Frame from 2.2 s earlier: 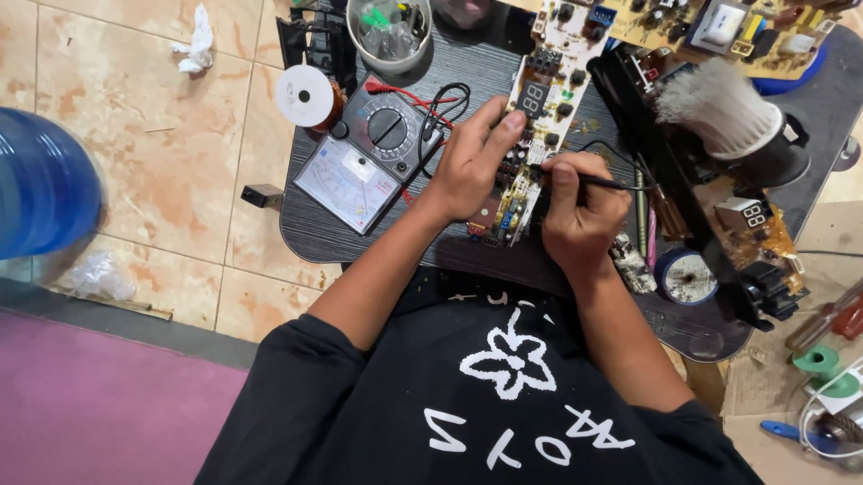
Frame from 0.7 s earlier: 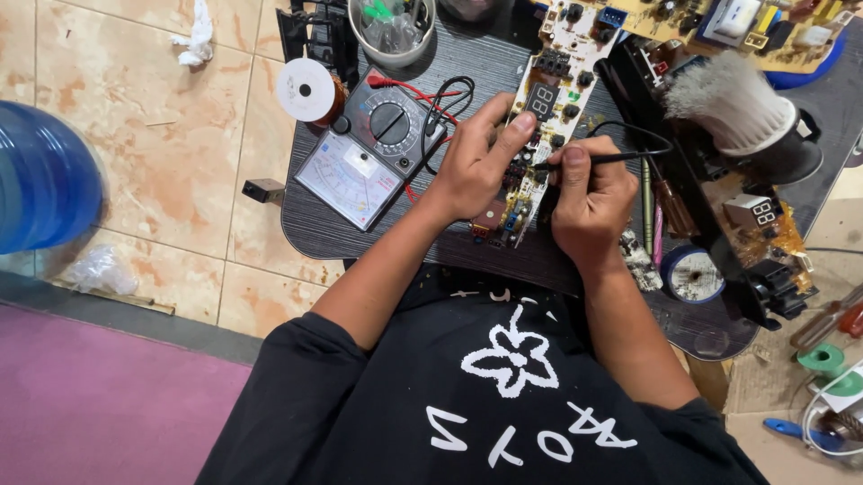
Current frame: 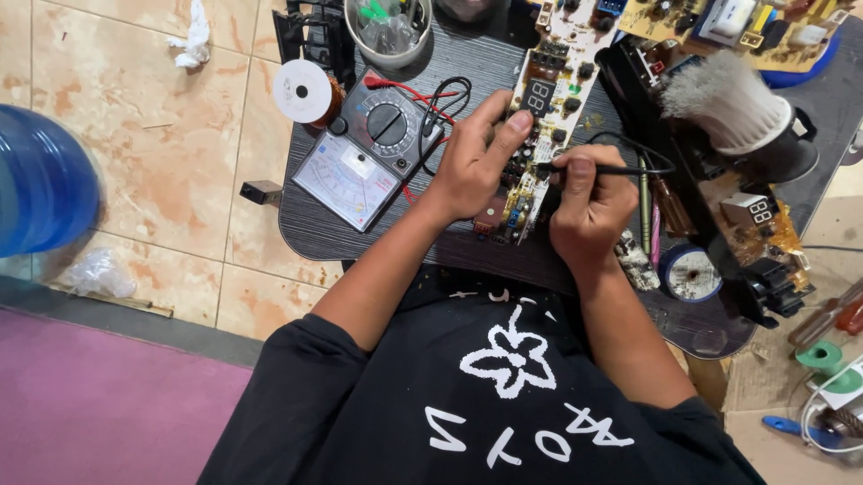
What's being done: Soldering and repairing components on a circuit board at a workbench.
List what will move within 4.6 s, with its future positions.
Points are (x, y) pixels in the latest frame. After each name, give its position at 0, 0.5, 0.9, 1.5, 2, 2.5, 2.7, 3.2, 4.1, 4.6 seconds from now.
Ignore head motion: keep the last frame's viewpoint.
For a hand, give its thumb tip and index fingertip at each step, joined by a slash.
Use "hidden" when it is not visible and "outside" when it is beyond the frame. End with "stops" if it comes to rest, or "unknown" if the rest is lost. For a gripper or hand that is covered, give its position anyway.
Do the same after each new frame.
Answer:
left hand: (522, 115)/(539, 120) (527, 119)/(522, 138) (527, 119)/(514, 139) (529, 121)/(522, 140) (530, 122)/(517, 138) (531, 122)/(530, 135) stops
right hand: (585, 151)/(555, 167) (573, 154)/(555, 163) stops

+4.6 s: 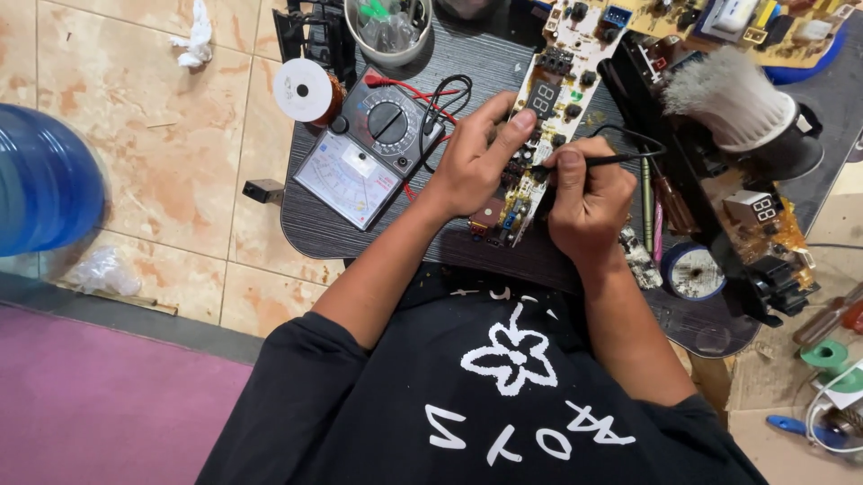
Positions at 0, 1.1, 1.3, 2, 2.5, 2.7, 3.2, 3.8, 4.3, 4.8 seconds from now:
long white circuit board with digit display: (550, 108) (551, 112) (550, 112) (551, 111) (554, 114) (555, 112) (551, 106) (555, 108) (540, 99) (511, 84)
black multimeter probe: (583, 162) (582, 164) (581, 166) (580, 164) (581, 165) (591, 170) (585, 171) (581, 167) (587, 185) (583, 190)
left hand: (527, 116)/(529, 135) (531, 117)/(545, 121) (529, 117)/(544, 121) (530, 116)/(544, 120) (535, 120)/(549, 119) (534, 120)/(550, 120) (535, 119)/(514, 134) (538, 122)/(521, 129) (526, 121)/(533, 114) (496, 99)/(503, 105)
right hand: (570, 150)/(552, 163) (570, 148)/(544, 174) (568, 149)/(544, 172) (569, 148)/(546, 174) (571, 151)/(546, 173) (586, 154)/(555, 176) (573, 158)/(552, 169) (565, 157)/(551, 165) (572, 170)/(550, 174) (560, 174)/(553, 163)

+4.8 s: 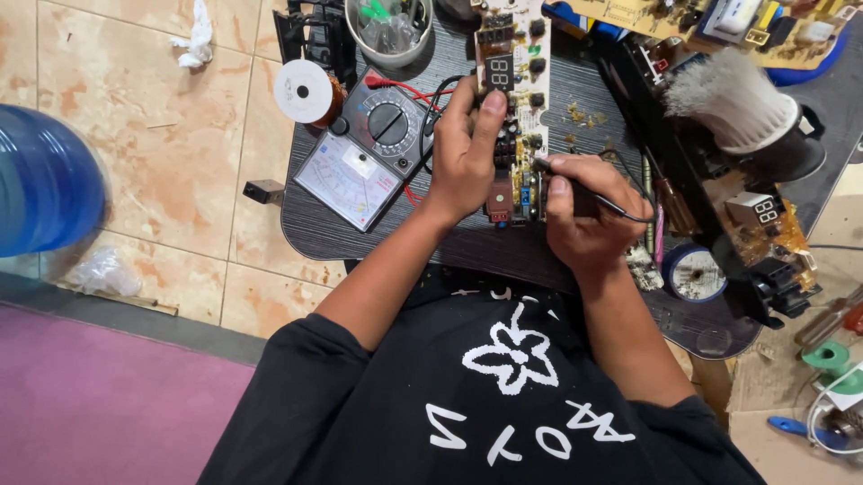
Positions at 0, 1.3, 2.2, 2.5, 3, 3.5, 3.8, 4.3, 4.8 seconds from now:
long white circuit board with digit display: (512, 85) (518, 86) (517, 83) (516, 84) (528, 91) (526, 96) (565, 221) (511, 217) (489, 98)
black multimeter probe: (585, 191) (582, 194) (629, 168) (618, 173) (585, 191) (610, 186) (648, 182) (649, 176) (632, 174)
left hand: (498, 100)/(505, 107) (502, 105)/(512, 105) (496, 101)/(505, 110) (497, 99)/(507, 106) (515, 113)/(519, 103) (507, 122)/(517, 88) (518, 251)/(548, 177) (521, 217)/(523, 194) (522, 125)/(474, 67)
right hand: (561, 176)/(555, 165) (562, 180)/(551, 175) (615, 157)/(614, 152) (599, 164)/(593, 157) (565, 178)/(561, 181) (592, 179)/(592, 177) (639, 171)/(640, 167) (638, 162)/(630, 160) (626, 168)/(624, 156)

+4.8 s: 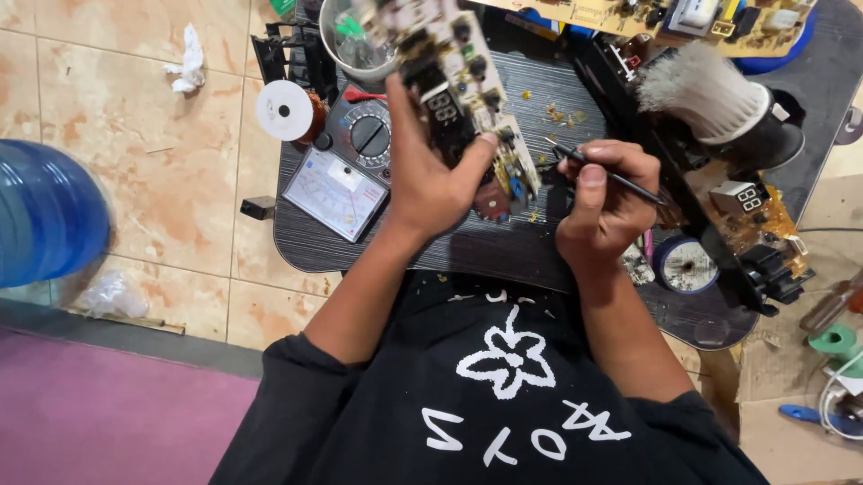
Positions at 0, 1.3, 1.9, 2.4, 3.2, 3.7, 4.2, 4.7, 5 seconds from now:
long white circuit board with digit display: (458, 108) (509, 114) (496, 115) (493, 113) (496, 112) (500, 105) (503, 101) (504, 108) (505, 110)
black multimeter probe: (604, 172) (577, 158) (566, 157) (566, 156) (558, 167) (553, 180) (543, 187) (559, 175) (564, 171)
left hand: (492, 132)/(441, 79) (466, 123)/(474, 73) (464, 125)/(500, 77) (461, 122)/(497, 76) (473, 110)/(503, 70) (468, 103)/(474, 73) (465, 108)/(476, 84) (476, 99)/(502, 66) (481, 103)/(511, 69)
right hand: (598, 167)/(595, 155) (574, 147)/(565, 150) (558, 148)/(554, 149) (558, 147)/(553, 148) (537, 163)/(541, 159) (523, 168)/(531, 169) (519, 171)/(529, 173) (546, 166)/(545, 161) (553, 162)/(549, 157)

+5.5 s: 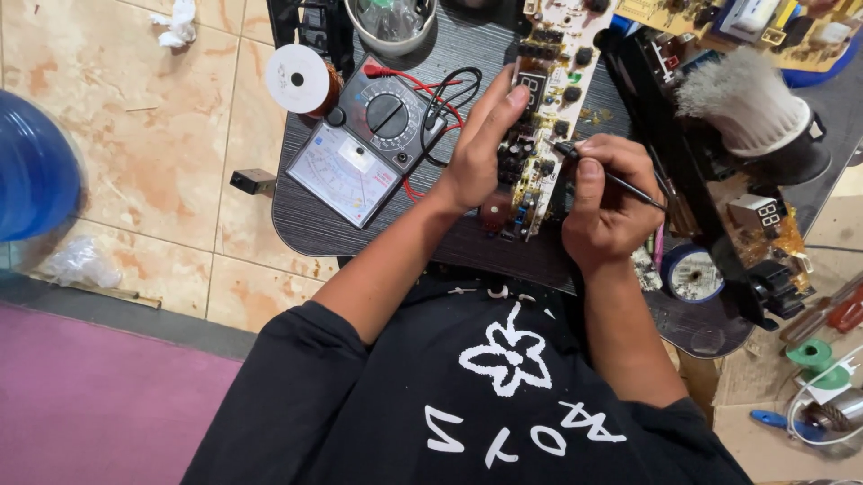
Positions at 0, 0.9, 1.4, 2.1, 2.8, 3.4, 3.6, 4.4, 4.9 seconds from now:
left hand: (520, 92)/(533, 55) (532, 102)/(520, 64) (534, 96)/(545, 60) (527, 104)/(517, 68) (534, 99)/(557, 63) (535, 93)/(564, 64) (532, 92)/(564, 68) (524, 87)/(551, 73) (517, 92)/(513, 70)
right hand: (595, 162)/(586, 155) (597, 156)/(580, 155) (601, 150)/(582, 152) (586, 148)/(579, 155) (574, 146)/(571, 153) (602, 147)/(581, 172) (599, 144)/(580, 172) stops

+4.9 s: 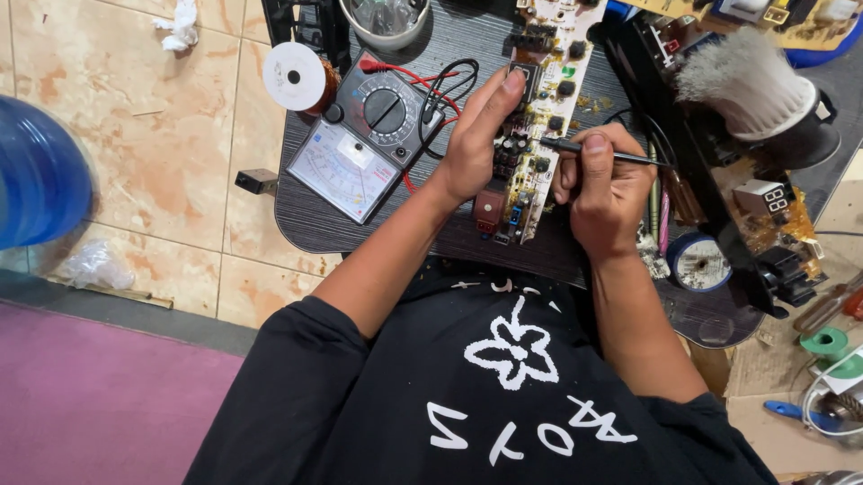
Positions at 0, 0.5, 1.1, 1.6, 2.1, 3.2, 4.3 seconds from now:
left hand: (511, 83)/(509, 61) (514, 83)/(505, 63) (527, 79)/(537, 50) (522, 83)/(512, 58) (520, 77)/(521, 49) (528, 85)/(546, 44) (528, 79)/(557, 53)
right hand: (589, 135)/(571, 160) (592, 134)/(572, 159) (608, 143)/(587, 157) (604, 136)/(584, 157) (598, 139)/(583, 151) (592, 132)/(583, 134) (591, 132)/(579, 145)

